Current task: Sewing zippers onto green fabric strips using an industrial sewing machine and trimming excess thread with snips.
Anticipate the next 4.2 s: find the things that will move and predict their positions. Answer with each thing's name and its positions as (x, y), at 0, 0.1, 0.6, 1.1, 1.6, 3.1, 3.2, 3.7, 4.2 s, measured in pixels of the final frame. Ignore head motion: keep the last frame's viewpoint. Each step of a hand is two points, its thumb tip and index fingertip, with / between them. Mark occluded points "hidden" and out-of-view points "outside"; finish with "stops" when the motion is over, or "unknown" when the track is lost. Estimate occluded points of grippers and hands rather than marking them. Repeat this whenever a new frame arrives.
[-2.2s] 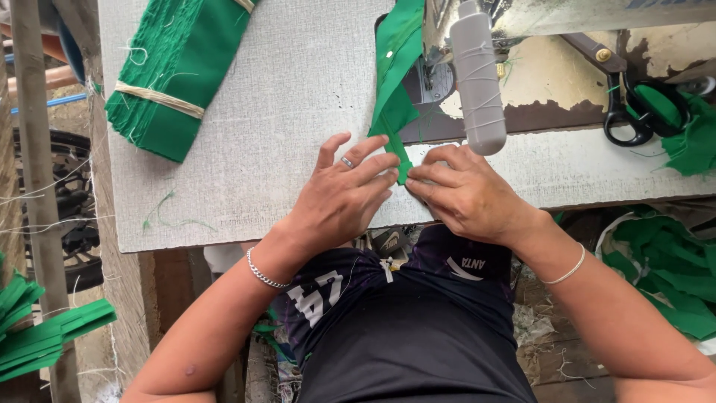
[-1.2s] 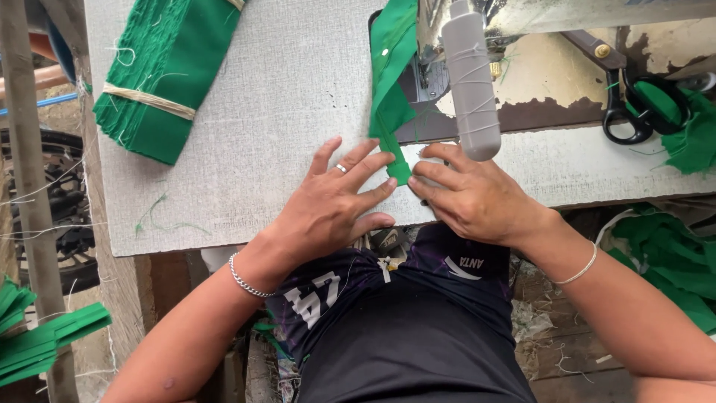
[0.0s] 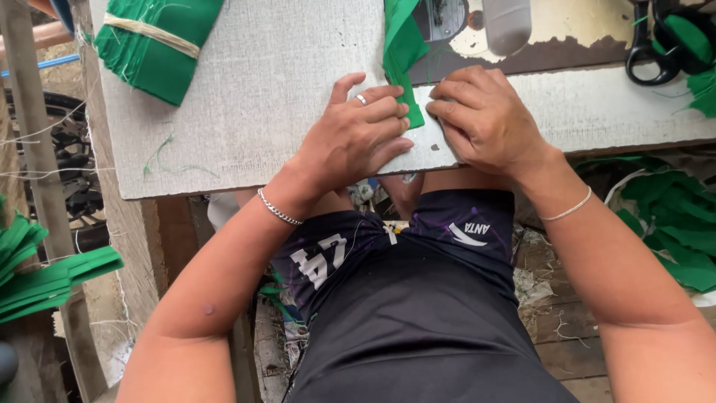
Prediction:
green fabric strip: (399, 34) (400, 36) (398, 31) (394, 26) (393, 5) outside outside stops
blue thread snips: hidden hidden hidden hidden hidden (486, 129) (478, 124) (469, 125) (476, 127)
left hand: (413, 139)/(401, 130) (413, 141)/(404, 129) (410, 136)/(399, 132) (411, 140)/(393, 134) (395, 127)/(385, 132) (442, 116)/(435, 116) (440, 117)/(436, 116) stops
right hand: (438, 109)/(431, 107) (437, 109)/(430, 110) (435, 110)/(427, 107) (378, 227)/(377, 220) (357, 176)/(360, 177) (478, 144)/(484, 114) (471, 134)/(476, 110) (460, 129)/(463, 108) (470, 132)/(475, 116)

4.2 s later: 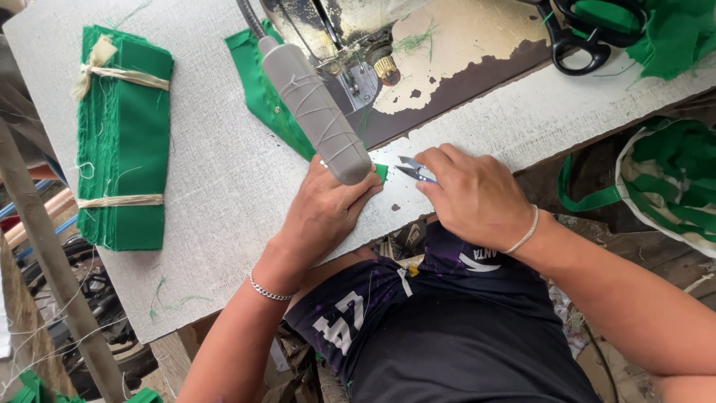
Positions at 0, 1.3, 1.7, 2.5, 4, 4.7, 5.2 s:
green fabric strip: (276, 113) (269, 110) (276, 115) (306, 71) (329, 69) (326, 68) (321, 60)
blue thread snips: (427, 176) (420, 175) (455, 135) (493, 70) (493, 70) (493, 70) (454, 92)
left hand: (382, 183)/(380, 181) (380, 183)/(379, 187) (376, 178)/(380, 180) (327, 146)/(326, 147) (334, 94)/(339, 108) (340, 104)/(340, 109) (341, 108)/(341, 120)
right hand: (423, 183)/(423, 165) (416, 185)/(413, 166) (453, 153)/(449, 128) (389, 111)/(377, 98) (380, 135)/(366, 105) (364, 108)/(365, 101) (441, 78)/(453, 71)

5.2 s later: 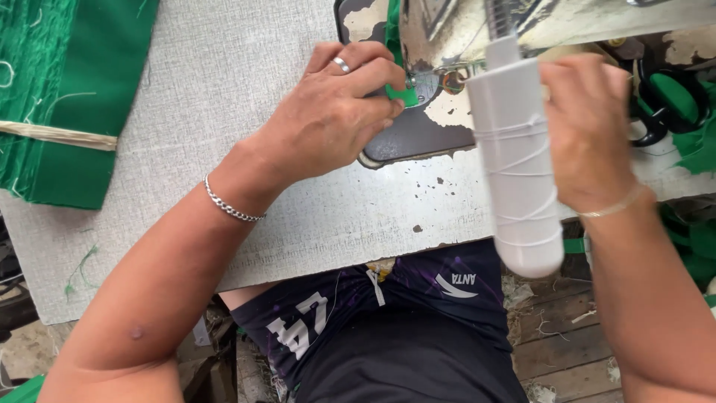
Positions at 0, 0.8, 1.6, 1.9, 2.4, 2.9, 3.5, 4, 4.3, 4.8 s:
green fabric strip: (394, 38) (393, 51) (393, 57) (393, 54) (392, 54) (393, 57) (390, 55) (396, 60) (395, 63) (399, 70)
blue thread snips: (517, 126) (446, 146) (443, 137) (419, 124) (426, 122) (432, 121) (472, 112) (433, 139) (429, 131) (420, 120)
left hand: (397, 104)/(391, 118) (396, 112)/(403, 109) (400, 102)/(411, 108) (402, 102)/(408, 115) (393, 104)/(401, 110) (394, 102)/(397, 109) (389, 102)/(403, 104) (393, 103)/(409, 103) (391, 102)/(410, 103) (399, 99)/(393, 116)
right hand: (514, 107)/(523, 103) (431, 147)/(436, 124) (430, 129)/(425, 119) (419, 128)/(416, 119) (465, 134)/(471, 120) (413, 104)/(410, 98) (460, 119)/(474, 111) (426, 139)/(430, 126) (427, 135)/(424, 120) (425, 131)/(428, 133)

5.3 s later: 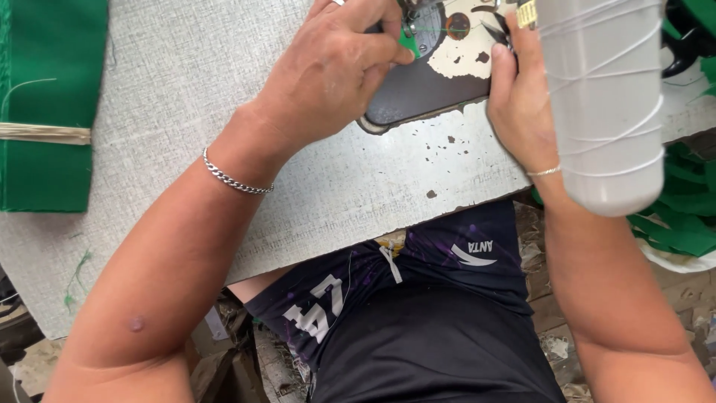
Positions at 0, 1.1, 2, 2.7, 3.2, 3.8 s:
green fabric strip: (405, 39) (389, 3) hidden (396, 5) (399, 41) (406, 40)
blue thread snips: (507, 40) hidden (556, 16) (463, 99) (445, 93) (430, 76)
left hand: (397, 51)/(408, 65) (396, 75)/(395, 76) (390, 49)/(391, 66) (408, 40)/(412, 45) (403, 47)/(406, 45) (401, 65)/(408, 55)
right hand: (497, 52)/(505, 20) (447, 61)/(413, 70) (524, 29)/outside (432, 106)/(441, 82) (431, 90)/(435, 74) (428, 84)/(431, 76)

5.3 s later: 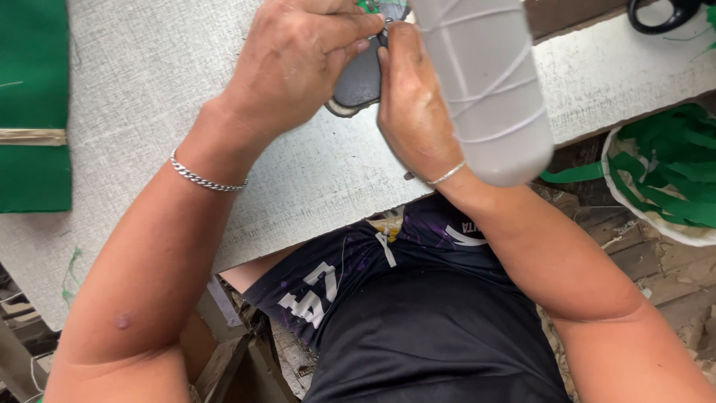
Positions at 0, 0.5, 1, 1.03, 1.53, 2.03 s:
green fabric strip: (368, 7) (373, 6) (365, 3) (364, 4) outside outside
blue thread snips: (385, 37) (425, 26) (533, 7) stops
left hand: (366, 40)/(379, 24) (362, 30)/(367, 28) (355, 27)/(360, 37) (354, 27)/(359, 38) (367, 50)/(354, 54) (367, 22)/(361, 40)
right hand: (385, 50)/(387, 34) (391, 42)/(384, 10) (402, 26)/(378, 16) (396, 25)/(381, 23) (405, 26)/(398, 20) (394, 33)/(436, 46)

